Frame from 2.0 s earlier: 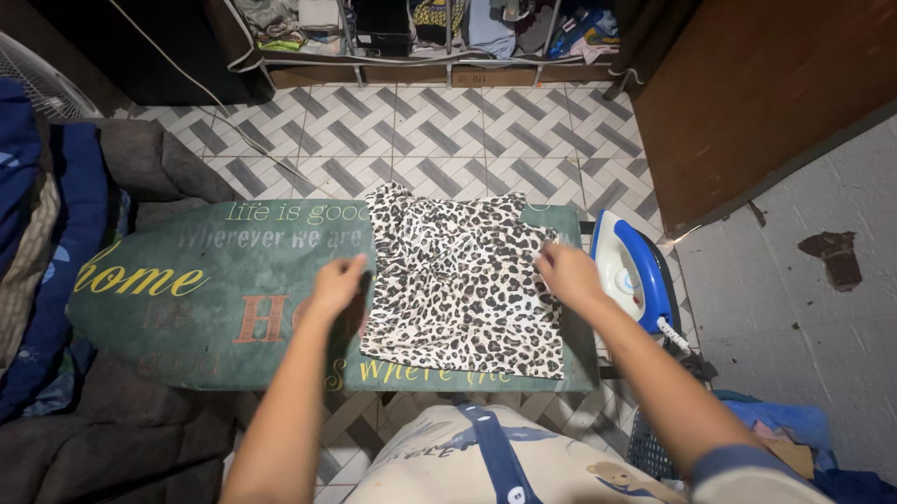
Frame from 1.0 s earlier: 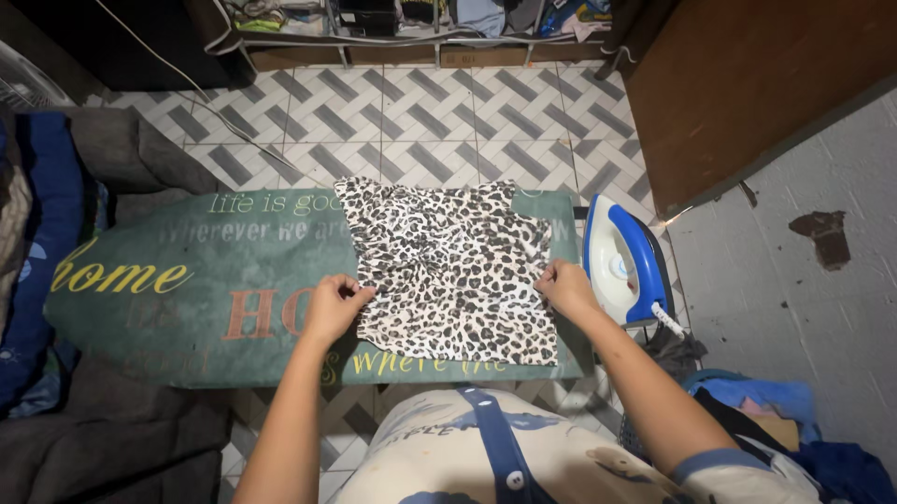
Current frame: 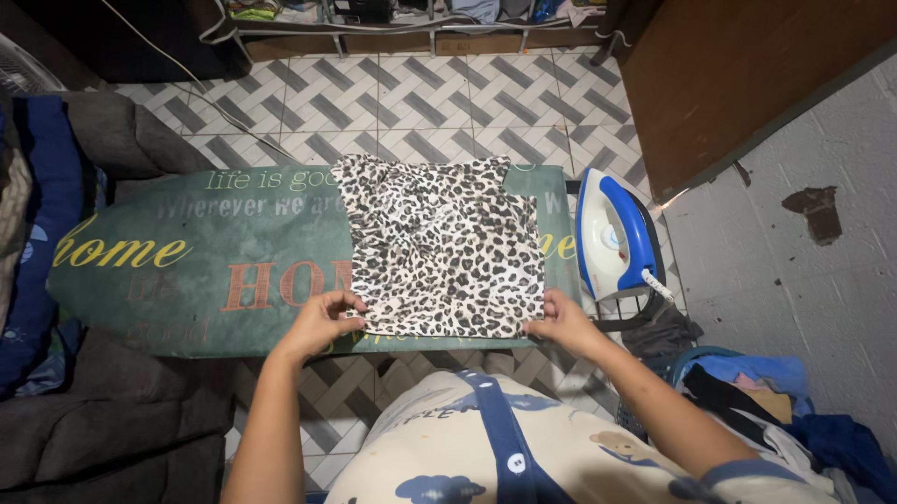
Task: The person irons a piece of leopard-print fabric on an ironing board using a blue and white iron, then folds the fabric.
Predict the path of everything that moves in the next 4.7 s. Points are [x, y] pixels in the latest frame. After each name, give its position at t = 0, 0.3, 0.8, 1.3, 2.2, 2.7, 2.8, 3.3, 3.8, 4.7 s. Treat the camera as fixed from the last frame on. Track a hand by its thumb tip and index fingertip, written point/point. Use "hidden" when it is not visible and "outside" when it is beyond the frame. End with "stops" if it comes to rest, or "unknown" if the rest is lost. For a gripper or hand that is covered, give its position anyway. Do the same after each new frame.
leopard-print fabric: [444, 249] [446, 222] [459, 99] [456, 257] [451, 262] [450, 260] [451, 259] [447, 249] [446, 265] [445, 265]
blue and white iron: [618, 238] [618, 238] [618, 238] [618, 238] [618, 238] [618, 238] [618, 238] [606, 220] [464, 253] [436, 244]
left hand: [362, 326]/[361, 312] [335, 229]/[328, 215] [332, 110]/[315, 87] [370, 320]/[362, 297] [361, 223]/[340, 224] [367, 233]/[352, 223] [368, 233]/[357, 224] [484, 268]/[486, 239] [363, 249]/[342, 252] [352, 243]/[343, 249]
right hand: [528, 326]/[530, 302] [569, 224]/[567, 195] [611, 99]/[607, 93] [550, 331]/[552, 331] [522, 209]/[527, 207] [486, 226]/[484, 205] [495, 222]/[497, 195] [604, 214]/[622, 193] [457, 257]/[446, 233] [426, 246]/[425, 224]

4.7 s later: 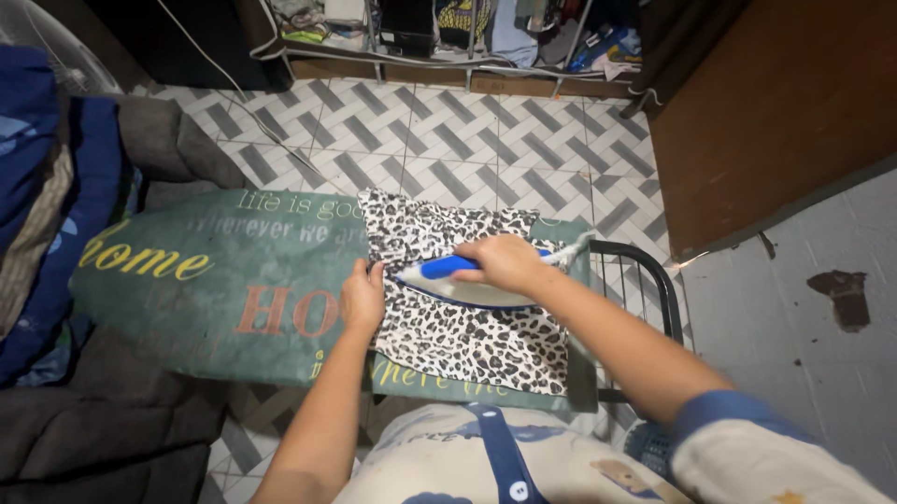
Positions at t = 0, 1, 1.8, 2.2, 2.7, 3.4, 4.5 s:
blue and white iron: [474, 279] [539, 277] [484, 295] [582, 285] [519, 319] [479, 320] [521, 341]
left hand: [380, 262]/[369, 266] [380, 261]/[374, 267] [380, 260]/[373, 262] [377, 262]/[368, 271] [386, 285]/[370, 289] stops
right hand: [455, 275]/[456, 253] [519, 274]/[520, 249] [468, 301]/[471, 275] [566, 280]/[573, 254] [504, 313]/[505, 296] [461, 318]/[463, 301] [501, 337]/[507, 316]

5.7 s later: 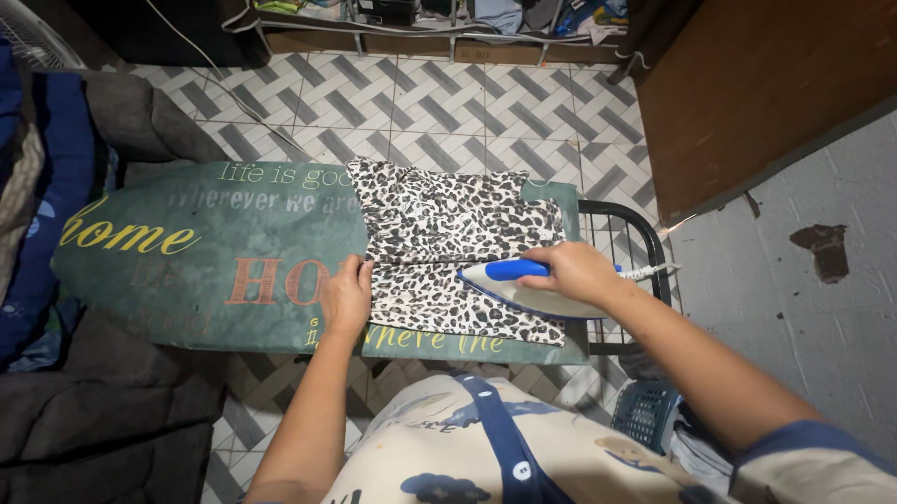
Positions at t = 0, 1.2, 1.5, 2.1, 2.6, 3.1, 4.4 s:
blue and white iron: [533, 284] [483, 311] [470, 304] [494, 313] [452, 316] [491, 314] [488, 235]
left hand: [370, 263]/[361, 267] [377, 268]/[360, 269] [378, 268]/[360, 273] [377, 268]/[362, 272] [372, 266]/[361, 272] [371, 266]/[360, 273] [373, 227]/[364, 239]
right hand: [516, 288]/[517, 261] [470, 330]/[469, 303] [452, 322]/[455, 295] [479, 322]/[482, 300] [437, 326]/[442, 304] [477, 325]/[476, 299] [471, 231]/[477, 212]

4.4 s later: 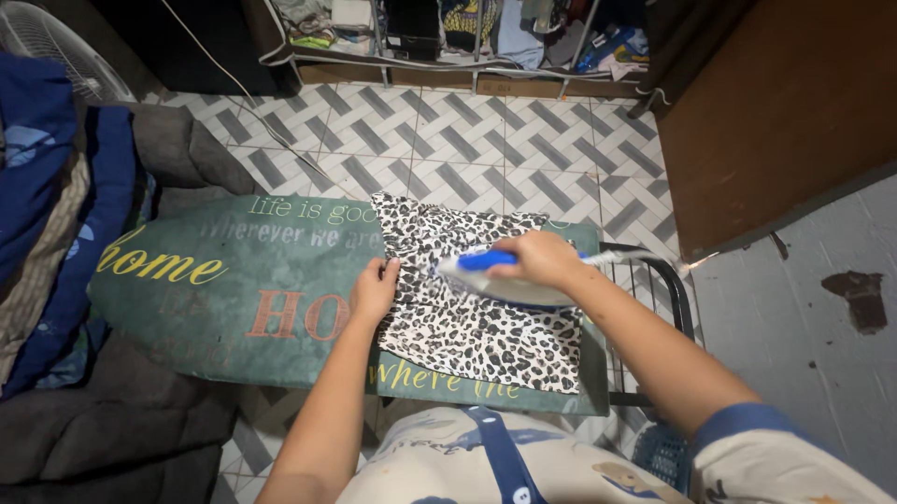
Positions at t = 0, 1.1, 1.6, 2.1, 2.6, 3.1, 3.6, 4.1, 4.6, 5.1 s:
blue and white iron: [510, 274] [481, 278] [603, 272] [551, 327] [520, 330] [482, 330] [479, 343] [487, 344] [621, 320] [636, 299]
left hand: [395, 263]/[386, 274] [396, 267]/[387, 274] [395, 268]/[385, 275] [397, 287]/[384, 295] [392, 291]/[381, 296] [395, 292]/[384, 297] [391, 293]/[382, 298] [392, 294]/[381, 298] [391, 291]/[381, 296] [398, 300]/[384, 301]
right hand: [493, 271]/[498, 251] [466, 283]/[472, 266] [587, 260]/[602, 236] [530, 328]/[531, 308] [504, 332]/[503, 310] [460, 342]/[464, 319] [463, 347]/[468, 325] [471, 354]/[476, 332] [615, 306]/[625, 284] [628, 279]/[653, 252]

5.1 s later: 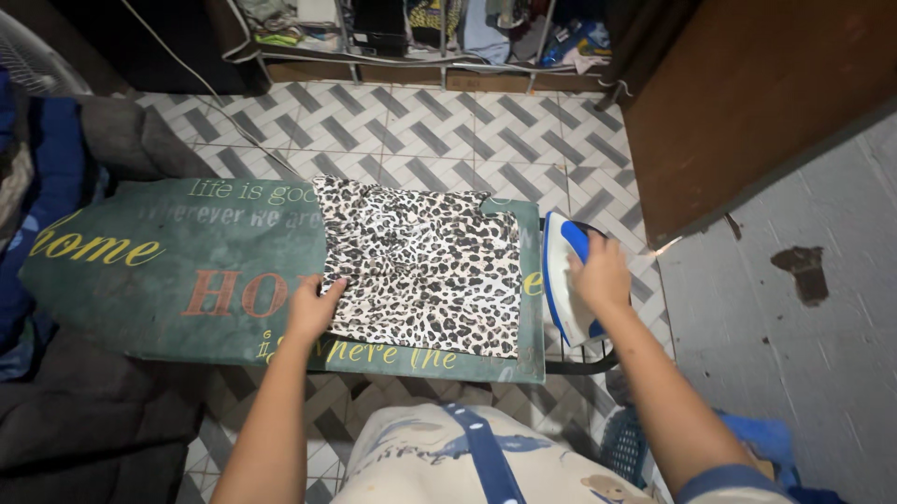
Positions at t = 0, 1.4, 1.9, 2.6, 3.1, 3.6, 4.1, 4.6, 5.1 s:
leopard-print fabric: [421, 269] [450, 303] [431, 298] [427, 306] [431, 296] [417, 297] [422, 304] [433, 315] [429, 314]
blue and white iron: [577, 277] [601, 280] [601, 280] [601, 280] [601, 280] [589, 278] [457, 246] [439, 266] [410, 245]
left hand: [344, 281]/[333, 284] [364, 340]/[346, 327] [349, 296]/[331, 291] [327, 249]/[319, 253] [438, 293]/[431, 256] [477, 304]/[472, 265] [337, 264]/[305, 252] [340, 269]/[329, 279] [337, 267]/[327, 275]
right hand: [568, 258]/[591, 231] [536, 350]/[544, 343] [511, 300]/[525, 285] [489, 210]/[499, 206] [463, 290]/[471, 252] [590, 271]/[609, 258] [454, 249]/[459, 221] [430, 272]/[443, 251] [393, 236]/[416, 223]

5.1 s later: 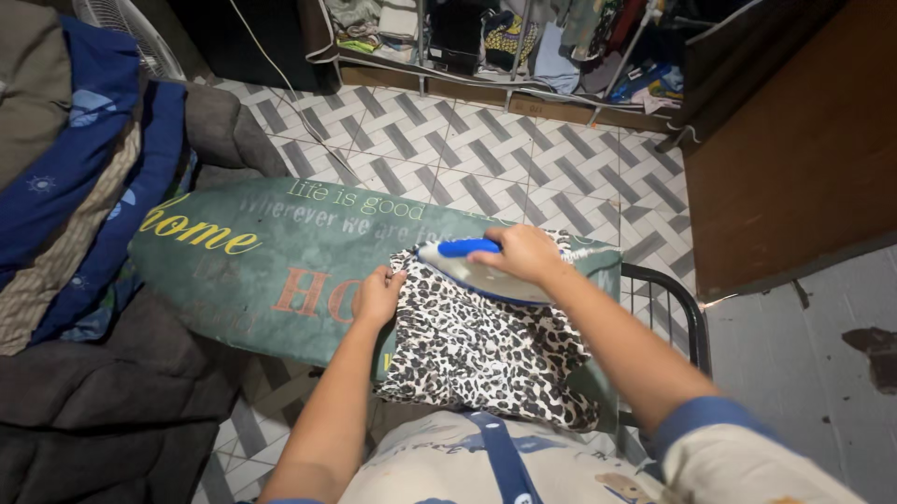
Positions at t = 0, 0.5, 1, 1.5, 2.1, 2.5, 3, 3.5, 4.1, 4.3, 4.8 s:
blue and white iron: [488, 267] [484, 265] [557, 259] [526, 264] [558, 267] [526, 325] [509, 306] [488, 303] [493, 294] [508, 294] [480, 295]
left hand: [404, 274]/[391, 280] [401, 272]/[391, 282] [397, 272]/[388, 279] [396, 274]/[386, 282] [396, 272]/[387, 279] [407, 291]/[387, 306] [402, 288]/[389, 298] stops
right hand: [471, 256]/[492, 246] [465, 257]/[488, 249] [548, 254]/[560, 242] [514, 262]/[523, 242] [547, 262]/[555, 246] [528, 325]/[533, 299] [501, 318]/[512, 298] [477, 298]/[495, 286] [481, 292]/[495, 275] [498, 292]/[508, 273] [467, 295]/[482, 277]

